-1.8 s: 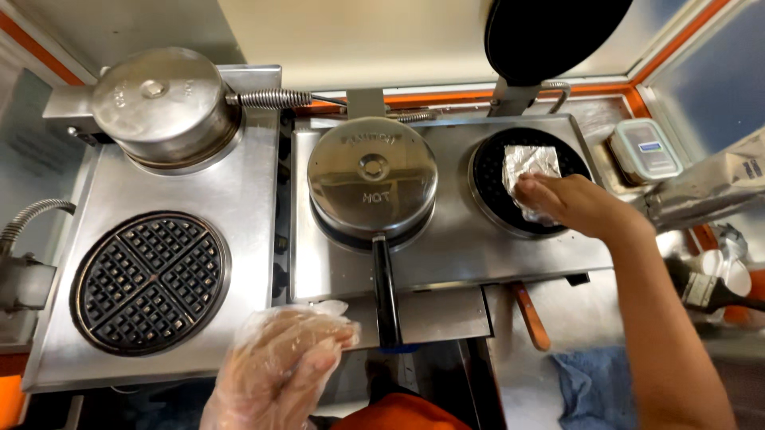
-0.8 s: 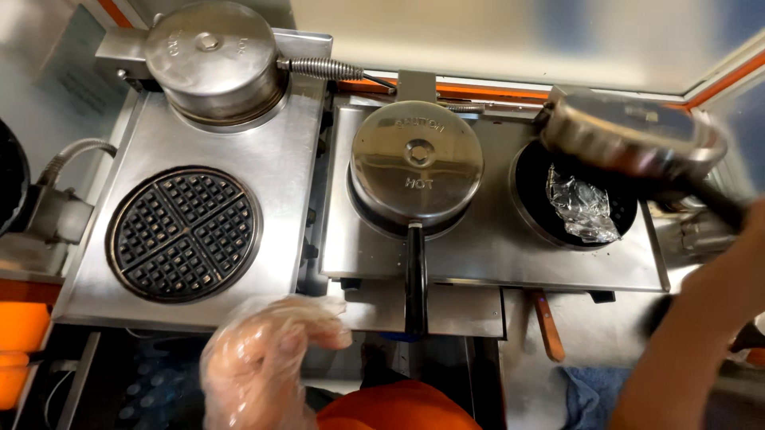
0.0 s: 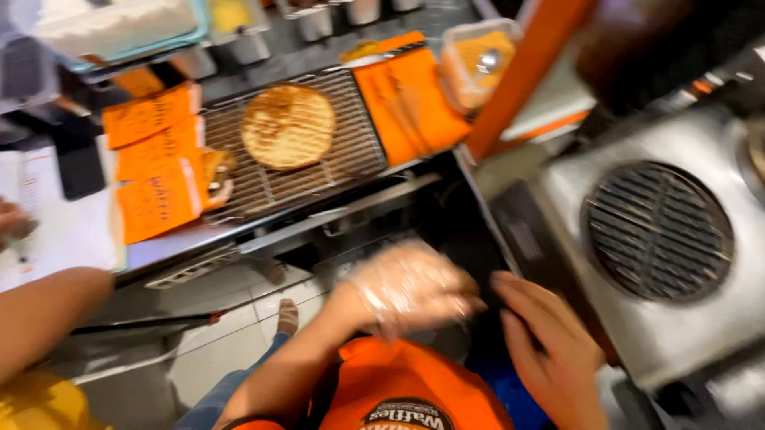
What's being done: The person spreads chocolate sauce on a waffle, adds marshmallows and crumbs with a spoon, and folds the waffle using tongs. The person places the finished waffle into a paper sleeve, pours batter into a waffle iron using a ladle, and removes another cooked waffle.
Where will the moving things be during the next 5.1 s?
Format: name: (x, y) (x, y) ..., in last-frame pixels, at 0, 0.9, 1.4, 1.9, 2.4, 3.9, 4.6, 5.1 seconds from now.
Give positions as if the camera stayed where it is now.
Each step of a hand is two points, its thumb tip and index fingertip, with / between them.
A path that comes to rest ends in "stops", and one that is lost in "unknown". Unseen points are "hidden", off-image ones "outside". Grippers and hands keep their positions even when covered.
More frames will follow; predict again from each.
round waffle: (288, 127) (237, 163) (222, 137) (215, 120) (251, 88) (291, 35) (238, 135) (272, 98)
slotted metal tongs: (404, 113) (298, 128) (262, 130) (231, 130) (268, 105) (299, 65) (254, 130) (294, 96)
left hand: (463, 306)/(456, 297) (252, 145)/(251, 115) (231, 130)/(237, 121) (17, 193)/(30, 185) (56, 176)/(63, 173) (62, 133)/(47, 120) (180, 124)/(185, 114) (138, 125)/(131, 104)
right hand: (497, 304)/(496, 278) (341, 147)/(343, 130) (303, 151)/(299, 133) (295, 154)/(298, 149) (322, 139)/(321, 135) (338, 111)/(341, 104) (314, 158)/(319, 152) (342, 116)/(345, 107)

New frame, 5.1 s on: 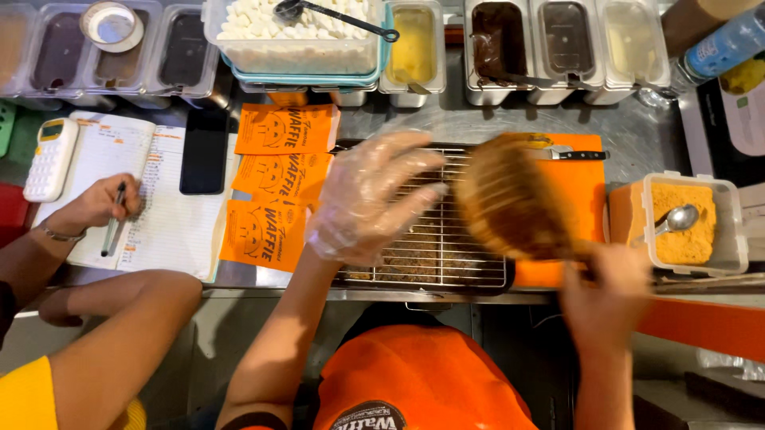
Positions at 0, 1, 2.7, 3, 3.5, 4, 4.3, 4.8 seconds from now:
round waffle: (514, 199) (435, 218) stops
slotted metal tongs: (556, 236) (565, 204) hidden (534, 163) stops
clear tub of marshmallows: (299, 36) (299, 36) outside (287, 45) (301, 56) (281, 46) stops
light blue plastic lid: (308, 79) (308, 79) hidden outside outside outside stops
black measuring spoon: (336, 19) (344, 10) (336, 0) hidden hidden hidden hidden hidden
left hand: (426, 214)/(437, 195) (305, 7)/outside unknown
right hand: (569, 260)/(582, 260) (553, 238)/(574, 233) (407, 1)/(408, 12) (400, 8)/(402, 15) outside outside outside outside

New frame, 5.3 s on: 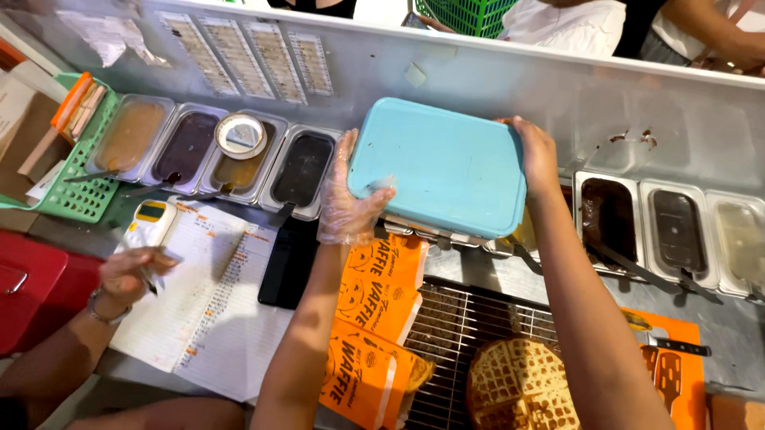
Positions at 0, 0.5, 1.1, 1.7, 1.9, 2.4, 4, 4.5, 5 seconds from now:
clear tub of marshmallows: (433, 229) (435, 223) (441, 228) (447, 230) (448, 236) hidden outside hidden hidden
light blue plastic lid: (438, 167) (442, 162) (448, 165) (456, 166) (450, 174) outside outside hidden hidden
left hand: (395, 189)/(350, 132) (367, 139)/(354, 118) (371, 140)/(380, 139) (387, 138)/(372, 115) (367, 148)/(355, 122) (394, 377)/(389, 304) (427, 335)/(433, 315) (422, 262)/(425, 255) (426, 245)/(427, 239)
right hand: (518, 119)/(498, 125) (521, 122)/(511, 127) (527, 125)/(508, 119) (529, 124)/(512, 127) (538, 122)/(523, 126) (631, 382)/(599, 342) outside unknown

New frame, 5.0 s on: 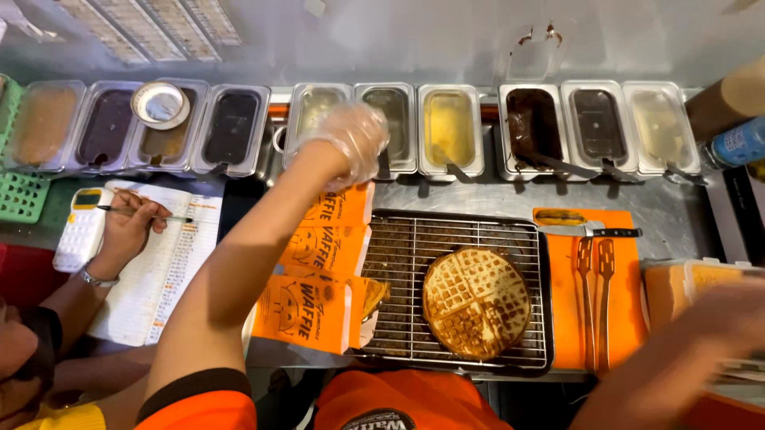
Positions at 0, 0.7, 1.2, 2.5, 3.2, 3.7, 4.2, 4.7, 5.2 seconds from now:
clear plastic pan lid: (387, 123) (329, 37) (331, 47) (331, 47) (331, 47) hidden hidden hidden hidden
steel pan of yellow spread: (388, 131) (388, 131) (392, 122) (401, 141) (397, 138) (392, 143) stops
metal spreading spatula: (384, 167) (386, 121) (400, 136) (387, 188) (396, 167) (544, 281) (555, 327) (520, 332) (528, 332)
left hand: (359, 150)/(361, 145) (296, 21)/(306, 10) (376, 99)/(378, 82) (379, 114)/(370, 105) (374, 105)/(369, 95) (391, 99)/(393, 95) (506, 294)/(471, 248) (480, 270)/(488, 241) (466, 271)/(470, 246)
right hand: (754, 209)/outside (407, 129)/(405, 119) (425, 144)/(422, 136) (391, 209)/(379, 206) (409, 186)/(403, 168) (566, 320)/(552, 305) (581, 369)/(568, 356) (547, 368)/(543, 348) (570, 367)/(566, 354)

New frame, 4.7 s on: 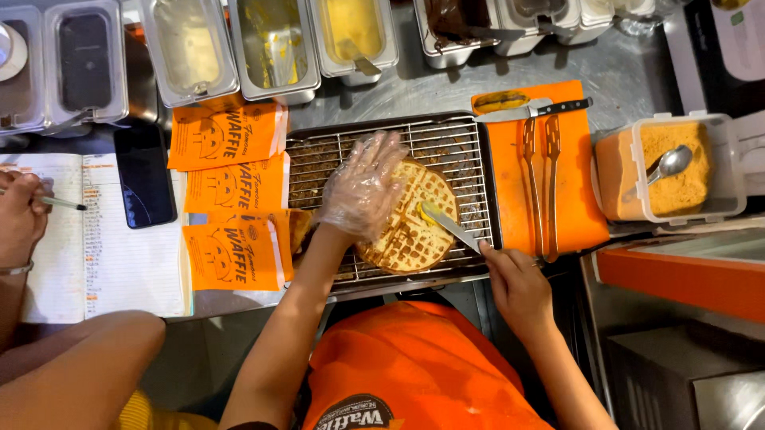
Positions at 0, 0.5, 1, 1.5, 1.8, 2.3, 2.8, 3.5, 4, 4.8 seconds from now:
metal spreading spatula: (459, 233) (468, 231) (468, 202) (468, 200) (450, 237) (486, 224) (470, 213) (448, 254) (471, 253) (305, 54)
left hand: (406, 177)/(412, 141) (397, 181)/(400, 152) (397, 182)/(401, 152) (395, 178)/(399, 148) (393, 178)/(400, 149) (396, 177)/(402, 150) (397, 179)/(404, 149) (397, 175)/(404, 146) (399, 176)/(405, 148) (249, 101)/(238, 92)
right hand: (490, 262)/(484, 244) (513, 256)/(507, 244) (493, 226)/(481, 209) (495, 230)/(488, 217) (476, 259)/(468, 243) (515, 249)/(503, 232) (496, 236)/(482, 219) (485, 276)/(476, 268) (510, 271)/(507, 272) (351, 62)/(345, 58)

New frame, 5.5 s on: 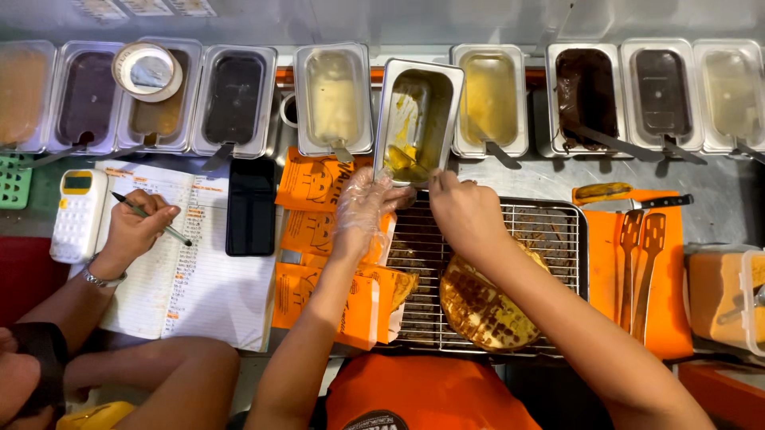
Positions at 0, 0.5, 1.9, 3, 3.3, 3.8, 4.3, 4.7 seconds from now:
steel pan of yellow spread: (417, 123) (421, 125) (472, 175) stops
metal spreading spatula: (424, 174) (423, 182) (566, 362) (542, 360) (516, 373) (533, 370) (549, 336) (581, 285)
left hand: (386, 175)/(389, 175) (389, 178)/(393, 173) (503, 270)/(497, 237) (503, 269)/(500, 238) stops
right hand: (449, 197)/(443, 176) (447, 196)/(435, 183) (607, 415)/(606, 394) (564, 394)/(562, 370) (548, 412)/(540, 386) (584, 399)/(569, 378) (577, 371)/(571, 350) (610, 315)/(597, 296)

